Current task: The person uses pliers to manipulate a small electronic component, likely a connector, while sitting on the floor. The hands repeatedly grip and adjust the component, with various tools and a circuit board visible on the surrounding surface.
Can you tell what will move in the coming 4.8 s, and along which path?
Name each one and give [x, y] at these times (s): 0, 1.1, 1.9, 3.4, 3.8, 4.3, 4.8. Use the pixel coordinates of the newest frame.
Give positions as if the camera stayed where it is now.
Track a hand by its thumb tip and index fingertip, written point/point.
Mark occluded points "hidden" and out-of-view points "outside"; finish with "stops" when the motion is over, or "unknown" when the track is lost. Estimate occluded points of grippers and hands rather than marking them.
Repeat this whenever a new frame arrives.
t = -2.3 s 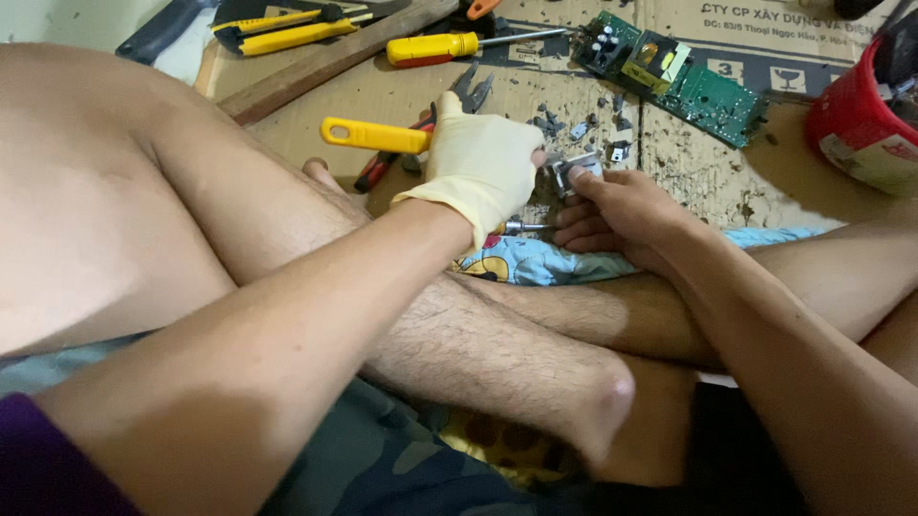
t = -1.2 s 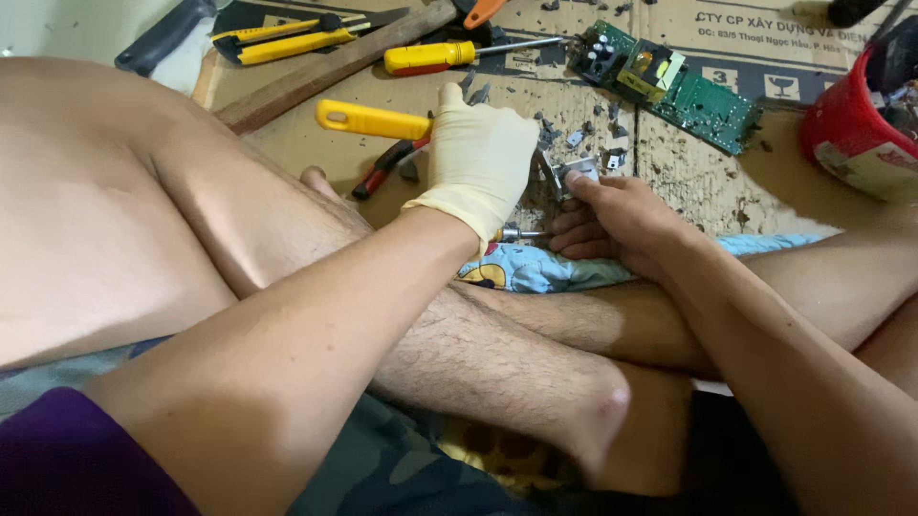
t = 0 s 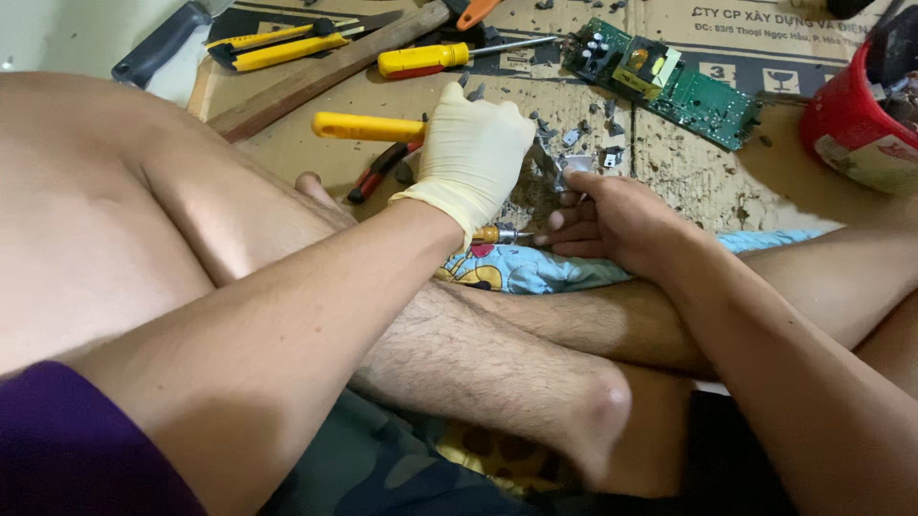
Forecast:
yellow-handled knife: [387, 129] [374, 146] [377, 144] [387, 164] [368, 186] [388, 177] [371, 173]
small metal heat sink: [568, 171] [562, 171] [562, 172] [565, 175] [561, 182] [552, 181] [548, 182]
left hand: [464, 152]/[503, 151] [508, 125]/[497, 153] [499, 131]/[505, 155] [528, 149]/[523, 155] [506, 170]/[504, 181] [525, 158]/[522, 169] [512, 164]/[513, 178]
right hand: [567, 172]/[562, 200] [561, 172]/[555, 205] [562, 173]/[558, 205] [555, 173]/[563, 201] [575, 206]/[601, 154] [566, 176]/[564, 169] [560, 178]/[561, 172]

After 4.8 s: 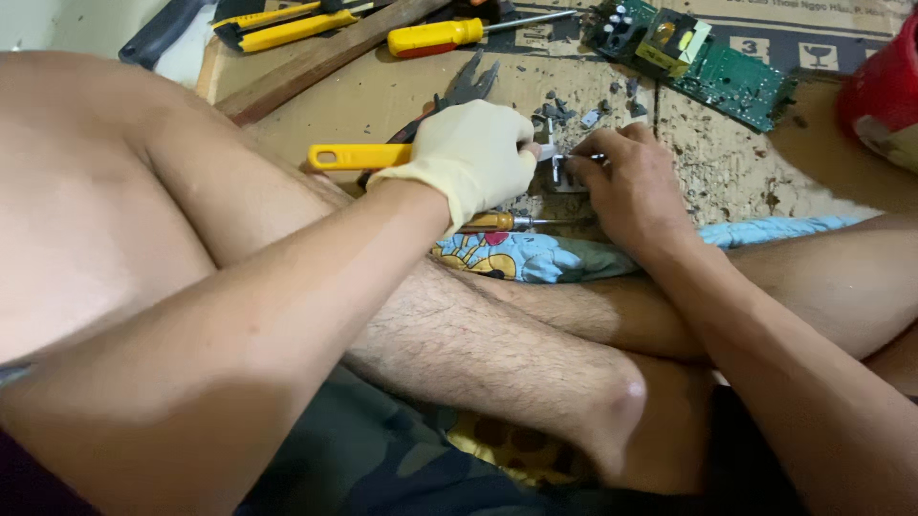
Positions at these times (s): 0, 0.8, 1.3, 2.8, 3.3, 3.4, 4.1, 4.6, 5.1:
yellow-handled knife: [380, 156] [381, 151] [384, 141] [384, 156] [392, 157] [390, 158] [382, 142] [380, 123] [374, 125]
left hand: [527, 146]/[528, 161] [536, 153]/[524, 165] [531, 156]/[516, 169] [535, 148]/[524, 160] [535, 172]/[540, 188] [537, 161]/[535, 172] [522, 158]/[511, 170] [541, 146]/[522, 156] [533, 150]/[516, 160]

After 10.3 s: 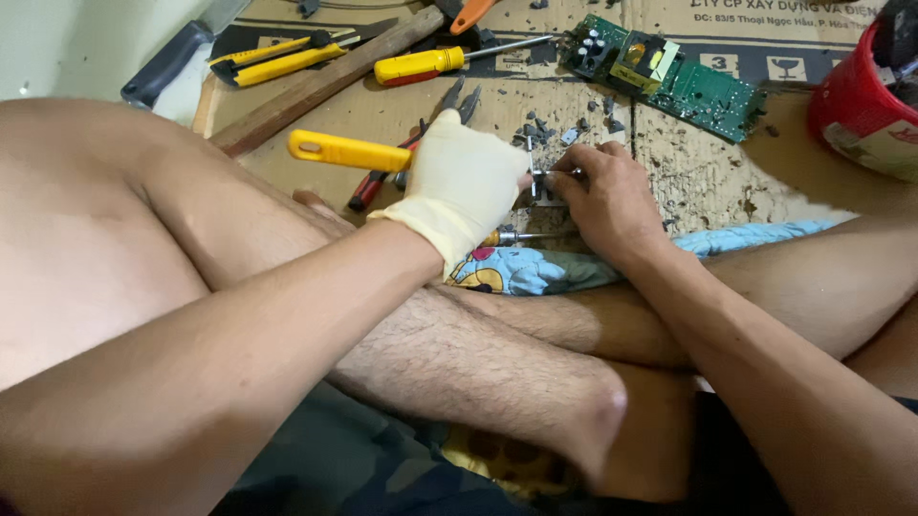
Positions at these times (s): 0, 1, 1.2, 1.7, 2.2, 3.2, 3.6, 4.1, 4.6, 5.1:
yellow-handled knife: [369, 155] [365, 156] [368, 158] [361, 155] [369, 151] [370, 157] [370, 156] [371, 157] [363, 155] [381, 191]
small metal heat sink: [542, 181] [541, 179] [541, 179] [542, 178] [543, 178] [543, 180] [543, 180] [544, 179] [538, 176] [569, 166]
left hand: [511, 165]/[501, 188] [507, 164]/[500, 188] [504, 165]/[503, 190] [514, 155]/[503, 176] [511, 162]/[504, 183] [513, 164]/[502, 189] [510, 164]/[504, 188] [516, 164]/[508, 190] [504, 152]/[500, 176] [497, 178]/[501, 189]

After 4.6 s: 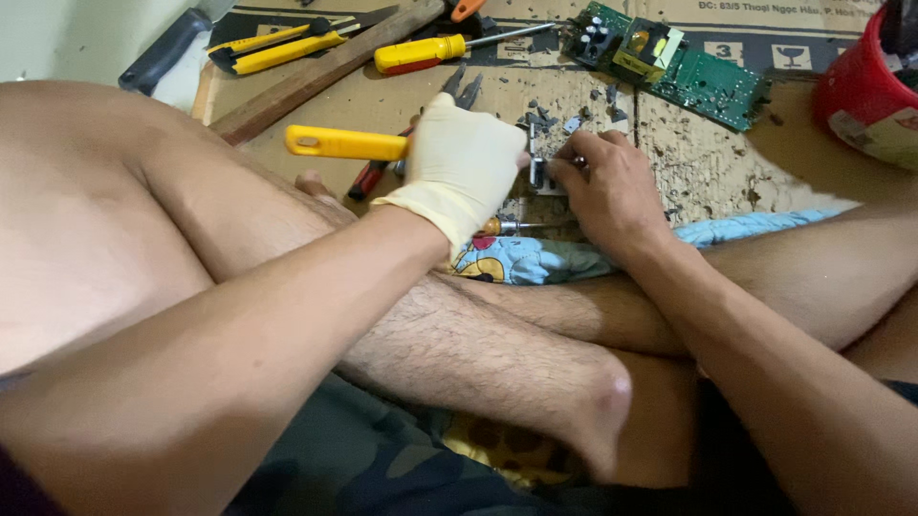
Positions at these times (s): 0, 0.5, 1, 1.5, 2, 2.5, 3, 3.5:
yellow-handled knife: [366, 145] [384, 181] [395, 132] [393, 134] [388, 94] [377, 101] [387, 119] [380, 135]
small metal heat sink: [542, 166] [574, 156] [565, 160] [554, 138] [554, 139] [558, 139] [557, 139] [554, 151]
left hand: [507, 142]/[504, 167] [500, 169]/[504, 180] [512, 153]/[514, 168] [504, 140]/[512, 149] [490, 137]/[509, 152] [481, 138]/[493, 157] [495, 153]/[498, 172] [491, 149]/[500, 170]
right hand: [557, 168]/[560, 164] [571, 168]/[570, 158] [568, 179]/[584, 157] [548, 165]/[567, 147] [548, 167]/[577, 157] [552, 166]/[574, 146] [554, 170]/[568, 141] [556, 182]/[566, 149]

